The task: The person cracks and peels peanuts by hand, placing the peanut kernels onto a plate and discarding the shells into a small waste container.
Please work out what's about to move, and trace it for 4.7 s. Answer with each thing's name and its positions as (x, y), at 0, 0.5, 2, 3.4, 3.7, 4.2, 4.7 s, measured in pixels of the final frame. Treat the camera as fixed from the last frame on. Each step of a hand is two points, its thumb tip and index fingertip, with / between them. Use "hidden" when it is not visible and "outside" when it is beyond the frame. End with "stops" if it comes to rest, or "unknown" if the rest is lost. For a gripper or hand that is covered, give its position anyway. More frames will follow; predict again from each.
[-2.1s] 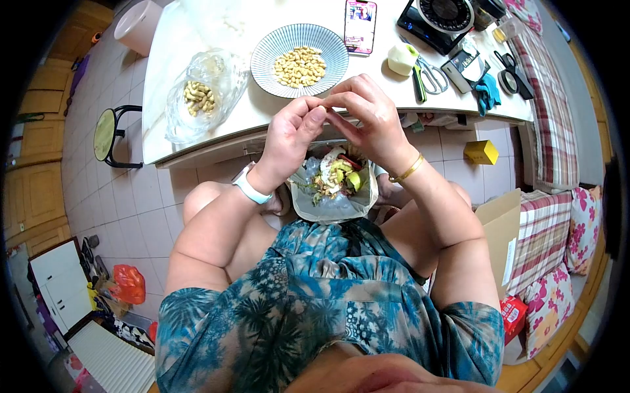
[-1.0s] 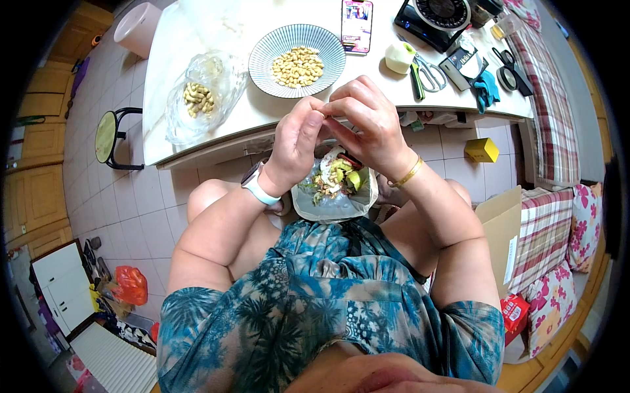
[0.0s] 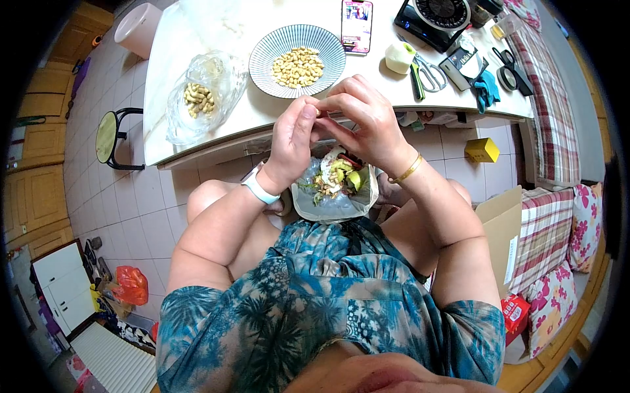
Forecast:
left hand: (311, 106)/(327, 115) (308, 104)/(325, 116) (312, 119)/(324, 129) (313, 100)/(330, 125) (318, 102)/(328, 123) (313, 111)/(323, 131) (308, 103)/(327, 122)

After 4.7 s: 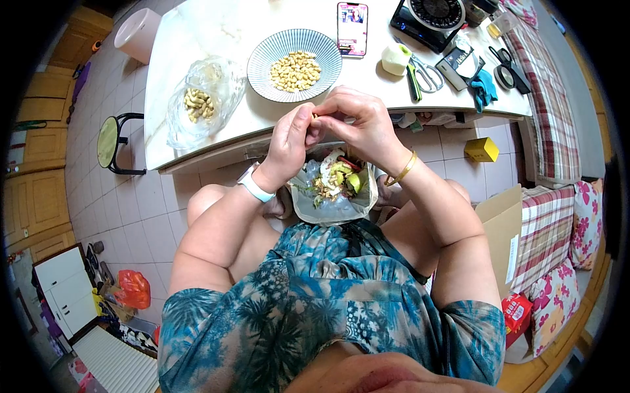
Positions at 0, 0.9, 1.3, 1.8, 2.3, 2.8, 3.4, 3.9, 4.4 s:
peanut in shell: (315, 116) (317, 108) (320, 100) (330, 91) hidden hidden hidden hidden hidden
left hand: (304, 107)/(323, 125) (307, 102)/(328, 118) (310, 97)/(324, 116) (341, 153)/(342, 153) (322, 110)/(339, 122) (330, 125)/(341, 124) (326, 121)/(335, 134) (325, 119)/(342, 131) (326, 121)/(344, 135)
right hand: (319, 122)/(317, 111) (321, 115)/(320, 107) (332, 95)/(322, 94) (335, 90)/(326, 89) (336, 116)/(339, 111) (341, 132)/(345, 129) (351, 168)/(351, 167) (332, 146)/(332, 139) (335, 144)/(335, 137)

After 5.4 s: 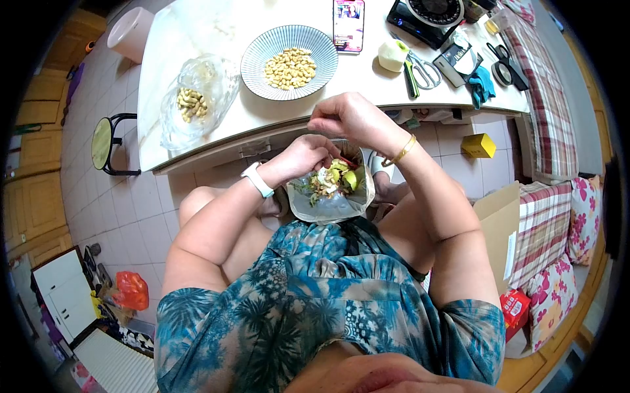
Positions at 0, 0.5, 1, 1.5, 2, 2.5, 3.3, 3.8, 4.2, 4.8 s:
pale peanut kernel: hidden hidden hidden hidden hidden hidden (305, 98) (304, 93) (353, 63) hidden
left hand: (328, 153)/(337, 159) (331, 168)/(337, 173) (330, 183)/(343, 178) (332, 173)/(340, 180) (336, 168)/(340, 155) (336, 160)/(337, 152) (373, 164)/(377, 152) (369, 159)/(379, 139) (331, 128)/(345, 120) (336, 141)/(342, 135)
right hand: (314, 129)/(319, 125) (309, 129)/(313, 132) (325, 140)/(319, 138) (320, 141)/(322, 144) (298, 119)/(314, 147) (312, 123)/(325, 155) (313, 84)/(289, 83) (315, 88)/(291, 79) (358, 49)/(341, 46) (332, 77)/(315, 64)

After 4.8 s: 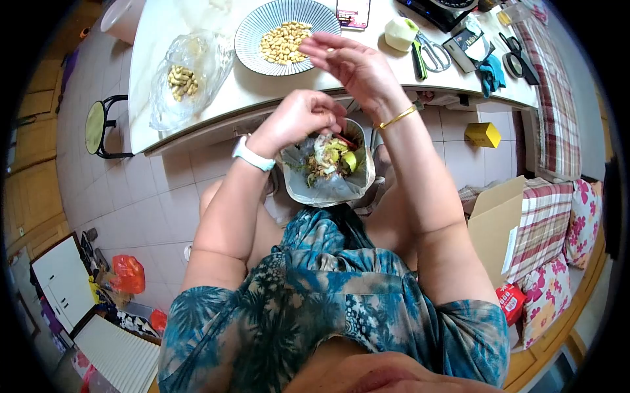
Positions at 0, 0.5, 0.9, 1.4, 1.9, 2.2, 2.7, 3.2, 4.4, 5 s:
left hand: (336, 120)/(343, 114) (337, 137)/(335, 134) (348, 135)/(345, 134) (354, 133)/(345, 133) (355, 129)/(350, 130) (338, 106)/(336, 109) (278, 47)/(286, 47) (280, 38)/(283, 34) (170, 71)/(165, 68) (196, 77)/(189, 73)
right hand: (334, 51)/(316, 36) (310, 69)/(293, 63) (315, 59)/(298, 58) (308, 60)/(298, 59) (305, 69)/(297, 67) (316, 70)/(313, 73) (307, 49)/(306, 45) (291, 38)/(294, 36) (280, 70)/(278, 63) (275, 83)/(274, 80)

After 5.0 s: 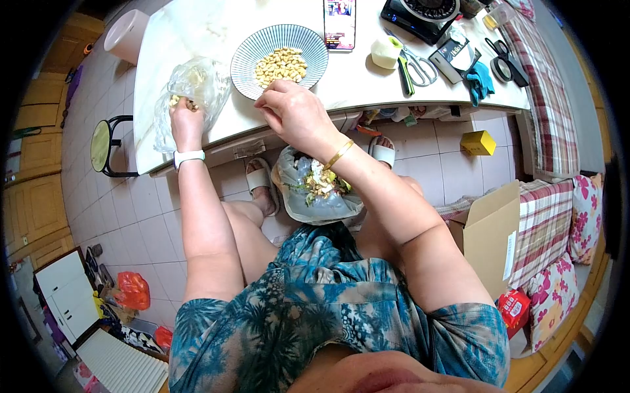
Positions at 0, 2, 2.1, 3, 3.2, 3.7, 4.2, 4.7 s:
left hand: (197, 103)/(190, 98) (174, 96)/(178, 95) (169, 98)/(175, 96) (257, 83)/(270, 94) (265, 83)/(274, 92) (270, 85)/(278, 84) (268, 85)/(266, 83) (278, 90)/(282, 87)
right hand: (267, 110)/(266, 107) (270, 115)/(269, 114) (269, 115)/(269, 113) (274, 94)/(273, 83) (275, 91)/(274, 82) (282, 82)/(282, 74) stops

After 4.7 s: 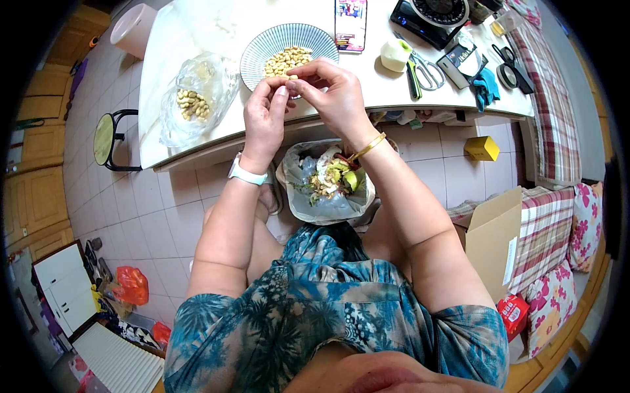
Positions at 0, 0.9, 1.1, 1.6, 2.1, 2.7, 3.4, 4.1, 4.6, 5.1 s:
peanut in shell: hidden hidden hidden hidden hidden hidden hidden (189, 85) (277, 82) (309, 60)
left hand: (290, 88)/(294, 86) (283, 89)/(291, 82) (283, 91)/(291, 83) (228, 85)/(230, 79) (205, 111)/(198, 104) (210, 111)/(202, 105) (204, 114)/(204, 108) (189, 86)/(190, 81) (266, 82)/(275, 81) (300, 59)/(308, 62)
right hand: (292, 84)/(293, 74) (284, 95)/(283, 86) (284, 96)/(283, 87) (284, 97)/(278, 83) (284, 98)/(275, 87) (284, 101)/(275, 92) (284, 102)/(277, 95) (285, 101)/(279, 94) (282, 89)/(281, 75) (311, 69)/(317, 64)

